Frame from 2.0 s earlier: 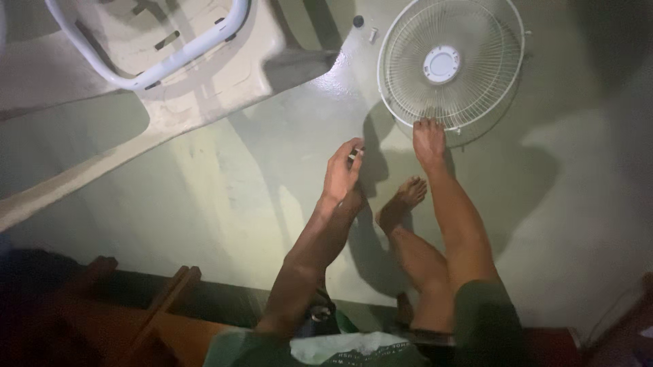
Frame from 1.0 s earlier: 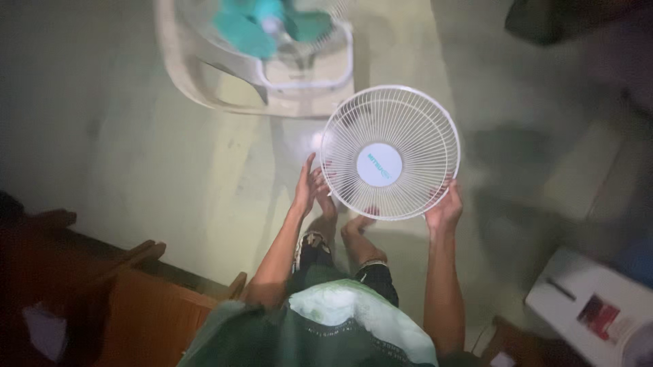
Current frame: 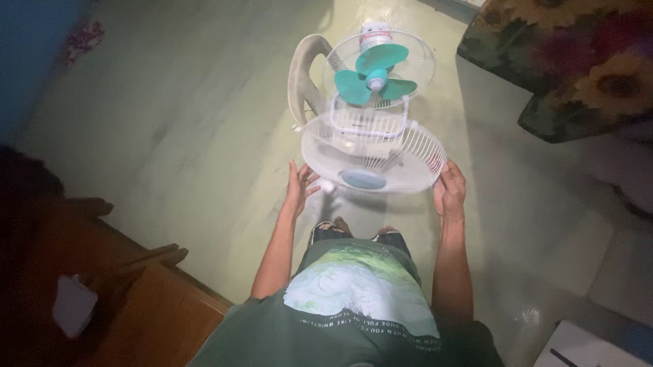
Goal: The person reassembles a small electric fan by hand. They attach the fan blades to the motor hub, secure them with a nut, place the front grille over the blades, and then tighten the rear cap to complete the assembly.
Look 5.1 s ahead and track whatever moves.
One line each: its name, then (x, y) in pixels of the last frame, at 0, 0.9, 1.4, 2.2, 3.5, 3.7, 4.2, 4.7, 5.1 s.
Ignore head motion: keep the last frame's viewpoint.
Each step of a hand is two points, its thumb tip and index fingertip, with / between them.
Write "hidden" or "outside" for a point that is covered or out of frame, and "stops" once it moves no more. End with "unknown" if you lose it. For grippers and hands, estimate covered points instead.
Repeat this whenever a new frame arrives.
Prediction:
white wire front fan grille: (372, 155) (353, 145) (354, 123) (347, 88) stops
left hand: (291, 162)/(311, 161) (290, 124)/(309, 120) (297, 110)/(321, 117) (296, 91)/(311, 98) (292, 91)/(306, 97) (294, 92)/(304, 97) (293, 95)/(307, 99) (286, 93)/(294, 95) (287, 89)/(296, 96)
right hand: (444, 166)/(437, 154) (428, 154)/(433, 131) (418, 110)/(412, 114) (405, 71)/(404, 76) stops

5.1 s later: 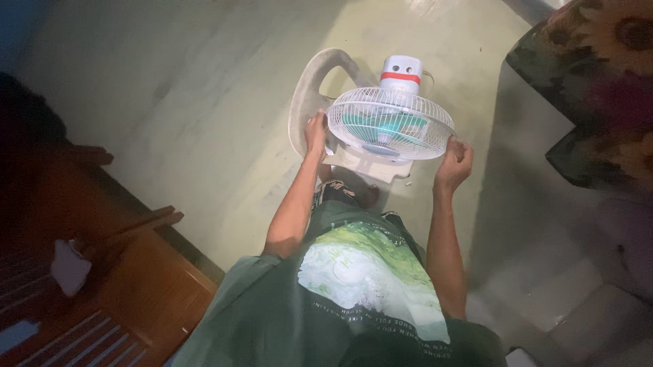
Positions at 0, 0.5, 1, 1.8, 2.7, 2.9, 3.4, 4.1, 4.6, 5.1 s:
white wire front fan grille: (388, 131) (388, 132) (389, 132) (381, 132) (371, 133) (370, 134) (371, 134) stops
left hand: (320, 110)/(327, 115) (319, 110)/(326, 112) (323, 112)/(331, 108) (318, 113)/(325, 105) (324, 115)/(322, 107) (323, 114)/(321, 106) (324, 117)/(322, 107) (324, 118)/(322, 108) (325, 119)/(321, 108) (338, 113)/(328, 100)
right hand: (454, 139)/(454, 142) (454, 139)/(456, 136) (454, 140)/(453, 138) (461, 154)/(461, 147) (444, 154)/(438, 151) (446, 153)/(439, 153) (449, 151)/(441, 155) (447, 149)/(438, 151) (438, 165)/(445, 150) (419, 162)/(403, 160)

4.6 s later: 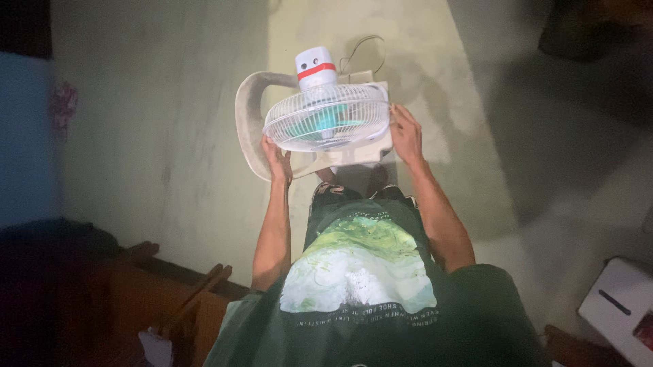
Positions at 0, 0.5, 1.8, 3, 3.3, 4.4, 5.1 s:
white wire front fan grille: (328, 124) (334, 121) (349, 120) (348, 117) (348, 155) stops
left hand: (270, 140)/(267, 130) (273, 131)/(264, 121) (326, 143)/(303, 101) (326, 145)/(290, 101) (308, 176)/(265, 153) (412, 212)/(409, 207) (427, 193)/(427, 183)
right hand: (396, 123)/(395, 105) (385, 125)/(373, 130) (374, 124)/(358, 120) (379, 124)/(359, 126) (382, 144)/(367, 147) (453, 236)/(447, 232) (464, 252)/(459, 249)

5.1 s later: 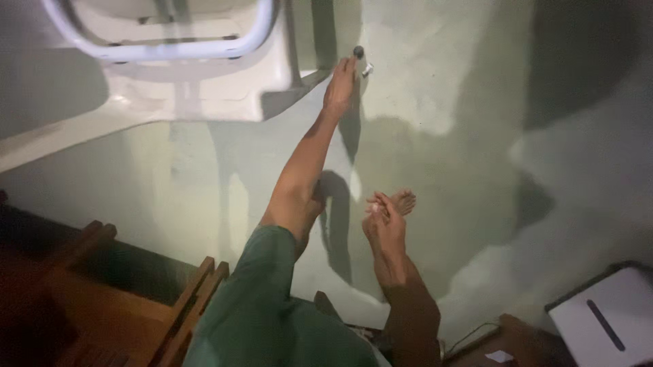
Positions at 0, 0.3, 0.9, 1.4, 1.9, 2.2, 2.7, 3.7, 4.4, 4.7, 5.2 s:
dark grey round knob: (358, 52) (361, 64) (345, 111) (144, 220) outside outside outside outside outside outside outside
left hand: (351, 78)/(353, 56) (360, 73)/(360, 61) (332, 124)/(339, 107) outside unknown
right hand: (377, 205)/(375, 195) (381, 210)/(380, 201) (374, 204)/(372, 193) outside/(189, 294) unknown

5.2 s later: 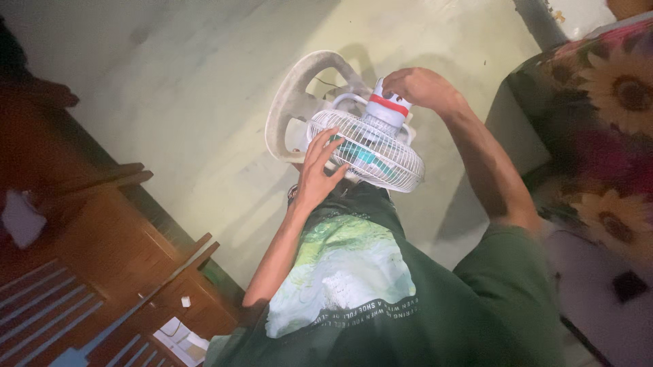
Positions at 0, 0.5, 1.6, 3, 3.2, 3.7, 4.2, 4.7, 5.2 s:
left hand: (347, 168)/(342, 139) (346, 169)/(344, 139) (347, 167)/(345, 139) (342, 182)/(338, 162) (339, 201)/(335, 189) (354, 287)/(361, 273) (372, 285)/(375, 278) (383, 253)/(382, 248) (380, 244)/(382, 237)
right hand: (393, 96)/(383, 92) (391, 92)/(384, 92) (388, 96)/(386, 79) (441, 146)/(440, 140) (442, 187)/(440, 180) (435, 306)/(433, 294) (427, 325)/(423, 316) (402, 311)/(397, 305) (401, 313)/(394, 310)

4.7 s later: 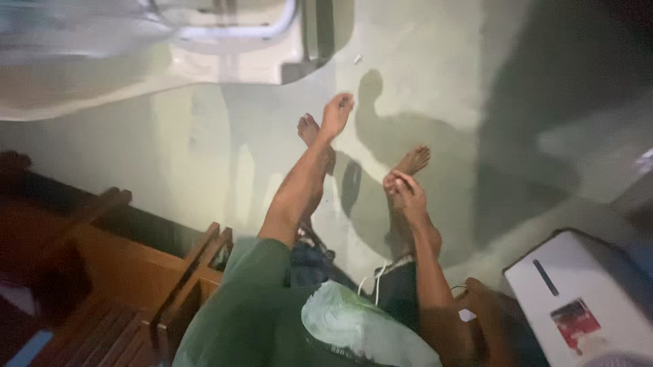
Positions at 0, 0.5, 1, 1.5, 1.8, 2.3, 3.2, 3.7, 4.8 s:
small white cylindrical knob: (357, 59) (373, 84) (373, 97) (395, 163) (305, 243) outside hidden outside outside
left hand: (352, 101)/(351, 94) (369, 96)/(369, 82) (373, 104)/(372, 100) (391, 188)/(397, 163) (274, 339)/(273, 304) unknown
right hand: (398, 181)/(393, 175) (402, 185)/(396, 184) (388, 191)/(386, 187) (405, 191)/(399, 170) outside/(348, 348) unknown

